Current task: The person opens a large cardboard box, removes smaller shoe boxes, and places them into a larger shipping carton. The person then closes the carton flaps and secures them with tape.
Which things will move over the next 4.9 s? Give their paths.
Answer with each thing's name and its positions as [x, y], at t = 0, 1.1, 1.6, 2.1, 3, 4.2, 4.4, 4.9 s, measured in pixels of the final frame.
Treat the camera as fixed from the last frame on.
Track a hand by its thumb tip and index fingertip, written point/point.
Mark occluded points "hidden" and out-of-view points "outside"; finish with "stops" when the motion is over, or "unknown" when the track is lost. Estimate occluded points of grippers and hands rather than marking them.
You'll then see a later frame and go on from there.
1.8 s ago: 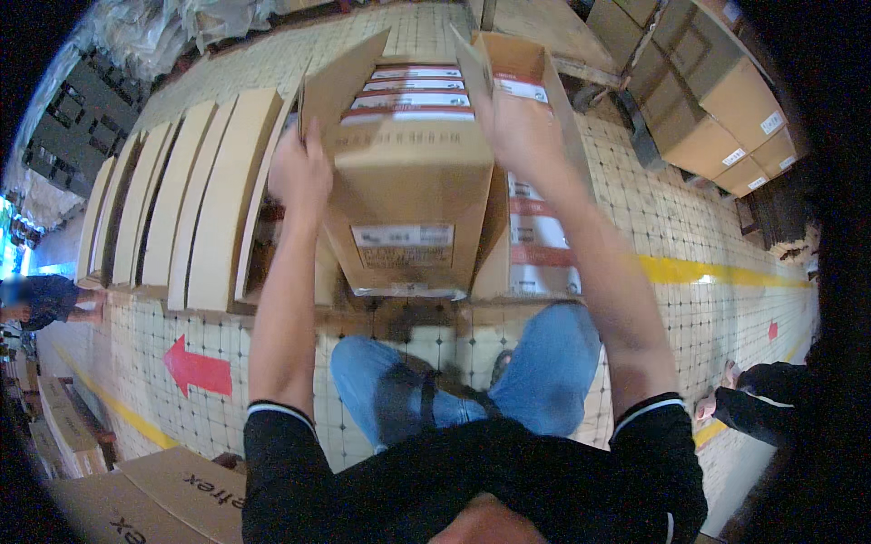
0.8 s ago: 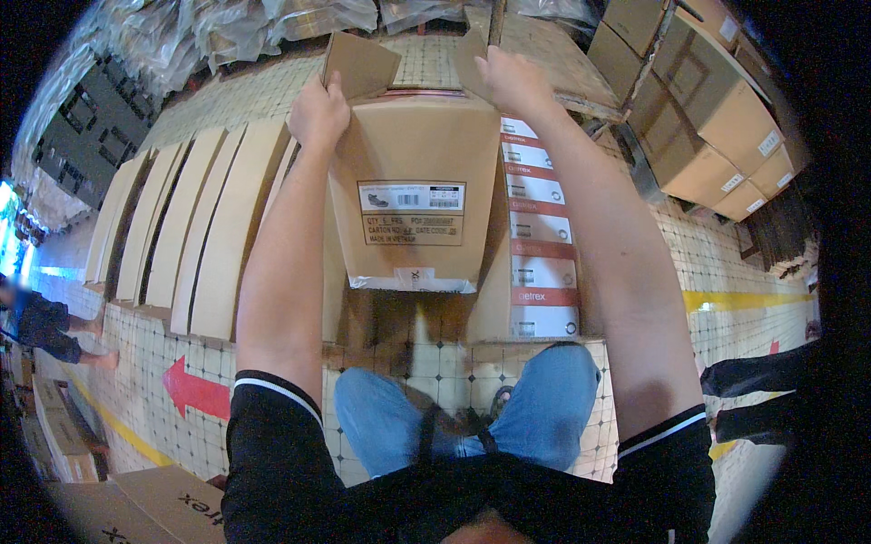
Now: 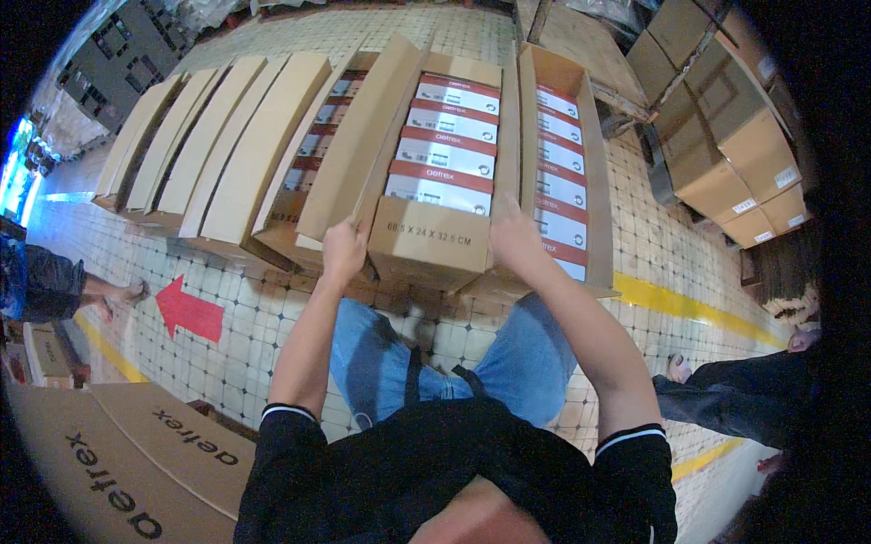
cardboard carton of shoe boxes: [435, 170] [431, 189] [430, 203] [429, 203] [438, 181] [448, 166] [449, 161] [448, 152]
left hand: [365, 222]/[357, 228] [348, 246]/[348, 239] [348, 248]/[348, 236] [352, 252]/[350, 239] [394, 132]/[382, 134] [378, 160]/[371, 166] [366, 159]/[358, 172] [384, 160]/[386, 173]
right hand: [483, 240]/[493, 234] [403, 331]/[415, 296] [401, 363]/[409, 336] [405, 349]/[413, 330] [455, 279]/[451, 251] [484, 43]/[483, 57] [457, 10]/[457, 22] [263, 321]/[272, 332]

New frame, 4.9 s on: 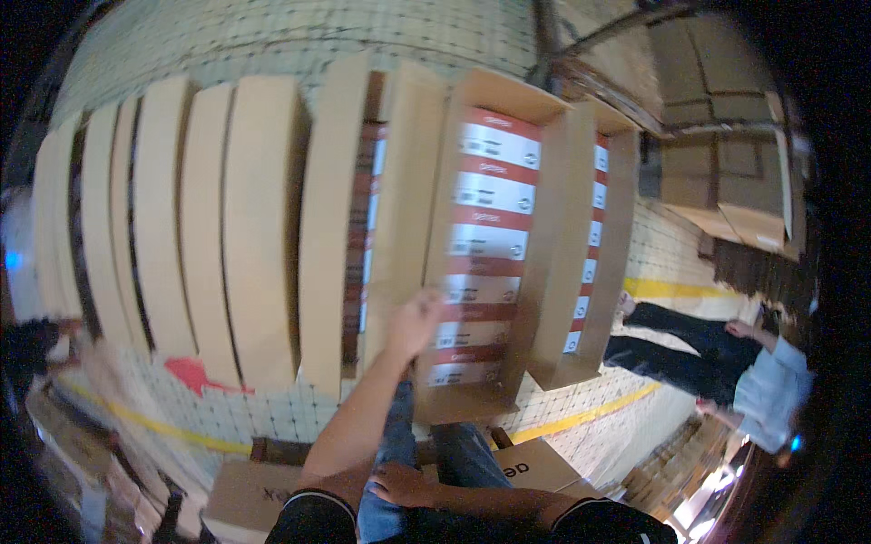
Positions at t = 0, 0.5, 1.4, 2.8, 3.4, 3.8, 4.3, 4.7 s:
cardboard carton of shoe boxes: [351, 224] [363, 234] [349, 186] [367, 257] [352, 281] [345, 292] [347, 288] [348, 283]
left hand: [436, 309]/[431, 305] [326, 386]/[308, 369] [209, 35]/[193, 42] [331, 347]/[304, 330] [293, 338]/[298, 325] stops
right hand: [380, 472]/[379, 465] [379, 375]/[376, 368] [573, 36]/outside [345, 402]/[350, 386] [365, 427]/[370, 404] [364, 448]/[372, 418] [364, 412]/[373, 411] [377, 379]/[383, 369]

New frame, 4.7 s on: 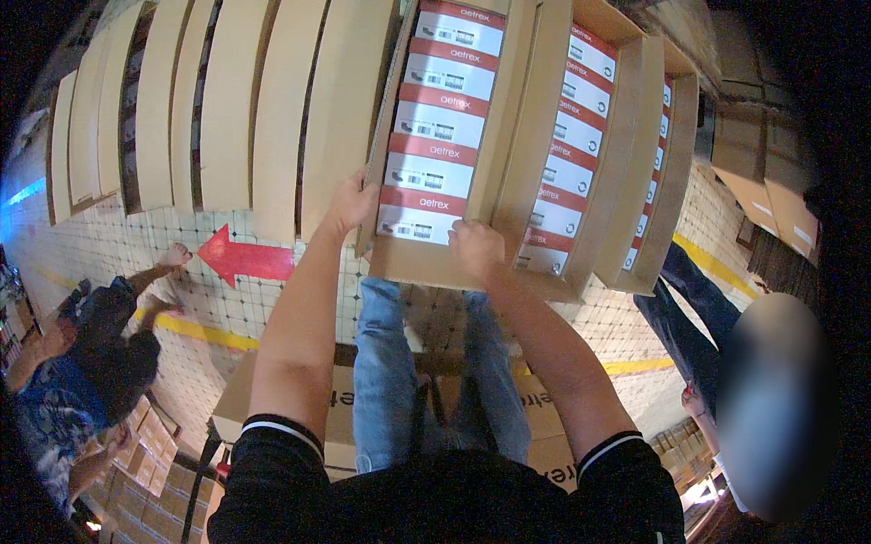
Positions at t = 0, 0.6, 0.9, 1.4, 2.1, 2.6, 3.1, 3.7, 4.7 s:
cardboard carton of shoe boxes: [438, 136] [451, 111] [456, 96] [447, 78] [452, 60] [457, 74] [440, 95] stops
cardboard carton of shoe boxes: [310, 116] [310, 116] [310, 116] [310, 116] [310, 116] [310, 116] [310, 116] [303, 97] [311, 95]
left hand: [373, 186]/[377, 173] [379, 194]/[378, 170] [406, 98]/[395, 83] [402, 86]/[393, 73] [405, 83]/[395, 71] [414, 78]/[400, 72] [299, 247]/[308, 245] [259, 229]/[262, 229] [266, 237]/[264, 229]
right hand: [451, 240]/[458, 233] [484, 187]/[487, 159] [477, 185]/[483, 155] [478, 17]/[474, 28] outside [414, 372]/[412, 362] [379, 304]/[377, 289] [332, 252]/[332, 237] [341, 260]/[342, 226]

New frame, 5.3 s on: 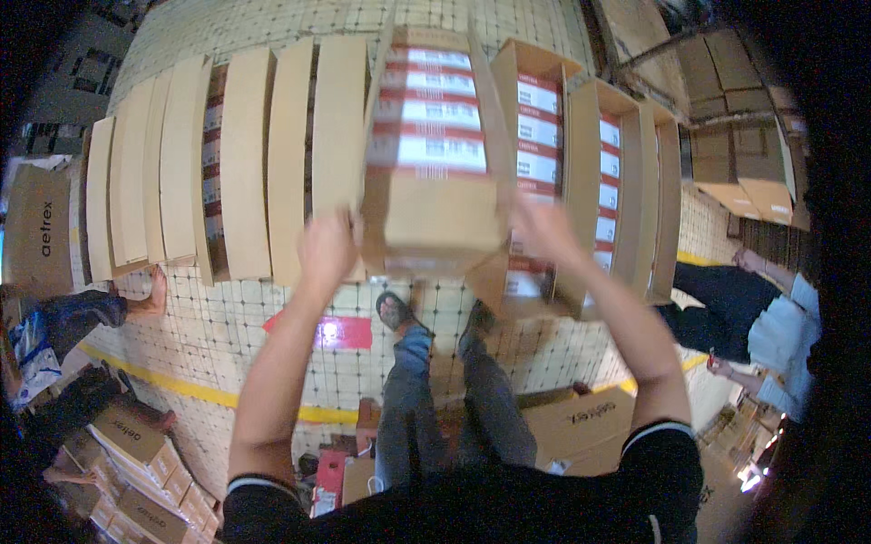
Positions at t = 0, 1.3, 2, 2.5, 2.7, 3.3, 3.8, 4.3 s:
cardboard carton of shoe boxes: [433, 156] [434, 123] [433, 119] [437, 116] [434, 158] [430, 183] [424, 201] [422, 202]
left hand: [358, 217]/[345, 221] [370, 6]/[358, 13] [368, 8]/[356, 14] [370, 133]/[359, 107] [383, 289]/[365, 272] [421, 264]/[413, 240] [421, 299]/[405, 301] [389, 281]/[385, 255]
right hand: [509, 217]/[502, 197] outside outside [520, 95]/[531, 78] [472, 272]/[487, 262] [452, 282]/[470, 256] [479, 289]/[487, 278] [457, 265]/[479, 239]

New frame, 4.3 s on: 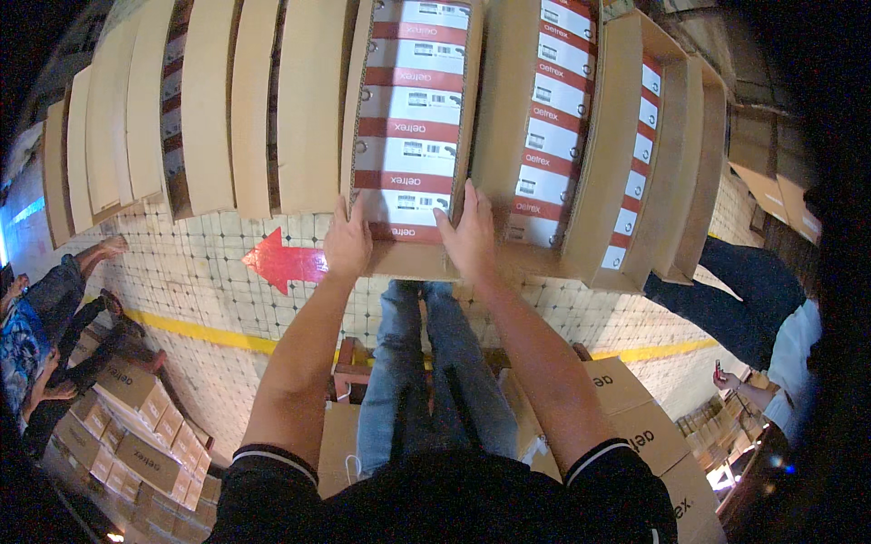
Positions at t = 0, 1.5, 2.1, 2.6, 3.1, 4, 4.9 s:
cardboard carton of shoe boxes: [412, 129] [415, 129] [414, 127] [413, 121] [415, 118] [419, 109] [418, 121]
left hand: [361, 224]/[357, 193] [346, 226]/[342, 196] [345, 229]/[341, 198] [347, 231]/[341, 200] [345, 233]/[342, 202] [357, 129]/[356, 92] [345, 114]/[346, 95]
right hand: [441, 212]/[472, 182] [480, 177]/[499, 165] [477, 179]/[500, 168] [476, 182]/[496, 171] [476, 183]/[495, 171] [477, 138]/[512, 118] outside/[448, 6]

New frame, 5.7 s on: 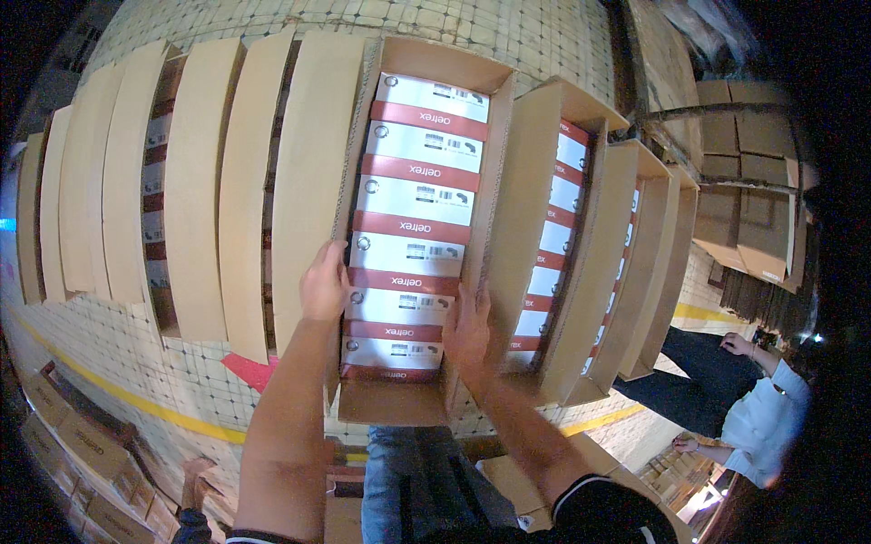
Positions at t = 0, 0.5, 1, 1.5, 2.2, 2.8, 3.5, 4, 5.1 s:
cardboard carton of shoe boxes: [415, 231] [420, 232] [419, 237] [412, 298] [405, 252] stops
cardboard carton of shoe boxes: [283, 190] [283, 190] [283, 190] [283, 190] [283, 190] [283, 190] [277, 207] [259, 203] [296, 127]
left hand: [339, 263]/[342, 245] [332, 265]/[333, 245] [335, 261]/[333, 243] [341, 312]/[320, 287] [279, 438]/[276, 426] [246, 388]/[237, 362] [227, 366]/[212, 333] [178, 331]/[176, 330] unknown
right hand: [453, 303]/[468, 272] [475, 311]/[476, 288] [470, 308]/[471, 287] [454, 354]/[457, 336] [358, 458]/[364, 447] [270, 393]/[283, 377] [323, 370]/[332, 360] [324, 360]/[342, 357] unknown

